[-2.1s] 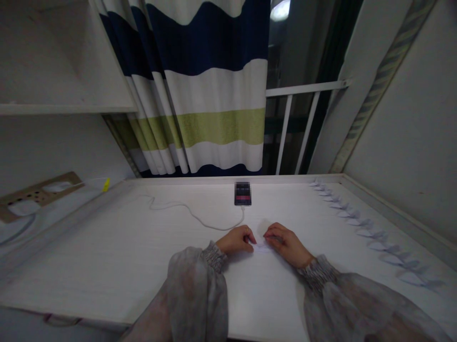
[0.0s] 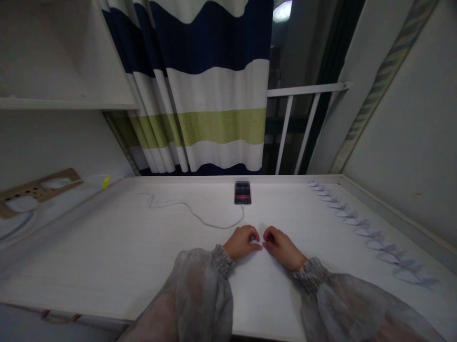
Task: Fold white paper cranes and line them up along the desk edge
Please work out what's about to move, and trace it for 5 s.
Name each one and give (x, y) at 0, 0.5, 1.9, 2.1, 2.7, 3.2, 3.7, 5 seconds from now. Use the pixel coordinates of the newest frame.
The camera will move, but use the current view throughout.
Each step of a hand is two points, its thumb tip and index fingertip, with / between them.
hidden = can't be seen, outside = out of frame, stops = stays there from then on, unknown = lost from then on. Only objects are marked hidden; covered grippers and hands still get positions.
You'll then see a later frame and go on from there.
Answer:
right hand: (266, 243)/(263, 239) (264, 244)/(263, 244) (264, 249)/(262, 253) (263, 248)/(261, 253) (262, 244)/(262, 249) stops

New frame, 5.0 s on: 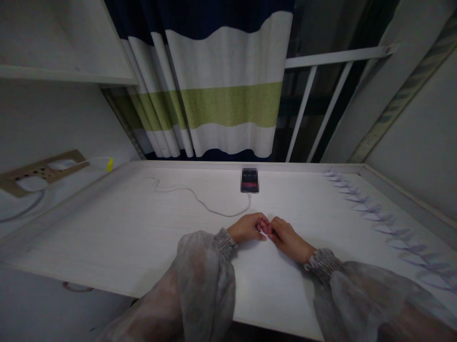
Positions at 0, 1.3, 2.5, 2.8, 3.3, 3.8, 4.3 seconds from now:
left hand: (266, 242)/(268, 227) (264, 244)/(269, 228) (257, 235)/(266, 226) (261, 229)/(264, 230) (268, 231)/(270, 233) (266, 232)/(270, 233) (265, 234)/(268, 235)
right hand: (270, 233)/(269, 236) (265, 240)/(269, 233) (275, 246)/(268, 245) (268, 252)/(265, 250) (274, 250)/(267, 237) (270, 239)/(269, 241) (271, 240)/(269, 243)

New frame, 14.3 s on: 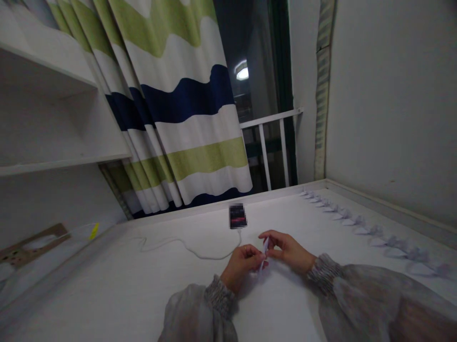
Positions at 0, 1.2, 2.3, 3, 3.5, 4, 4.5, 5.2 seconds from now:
white folded origami paper: (265, 253) (254, 238) stops
left hand: (267, 254)/(262, 257) (258, 243)/(254, 242) (260, 246)/(255, 244) (261, 248)/(256, 246) (260, 246)/(255, 244) (259, 246)/(255, 242) (261, 247)/(254, 246) (261, 247)/(255, 246)
right hand: (266, 252)/(260, 238) (259, 244)/(260, 242) stops

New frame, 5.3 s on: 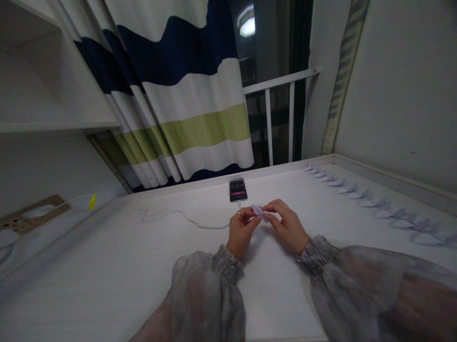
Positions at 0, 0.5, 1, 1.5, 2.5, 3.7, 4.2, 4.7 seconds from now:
right hand: (265, 213)/(262, 212) (266, 213)/(261, 213) (265, 214)/(265, 211) (263, 215)/(264, 215) (263, 215)/(265, 215) (264, 217)/(264, 221) stops

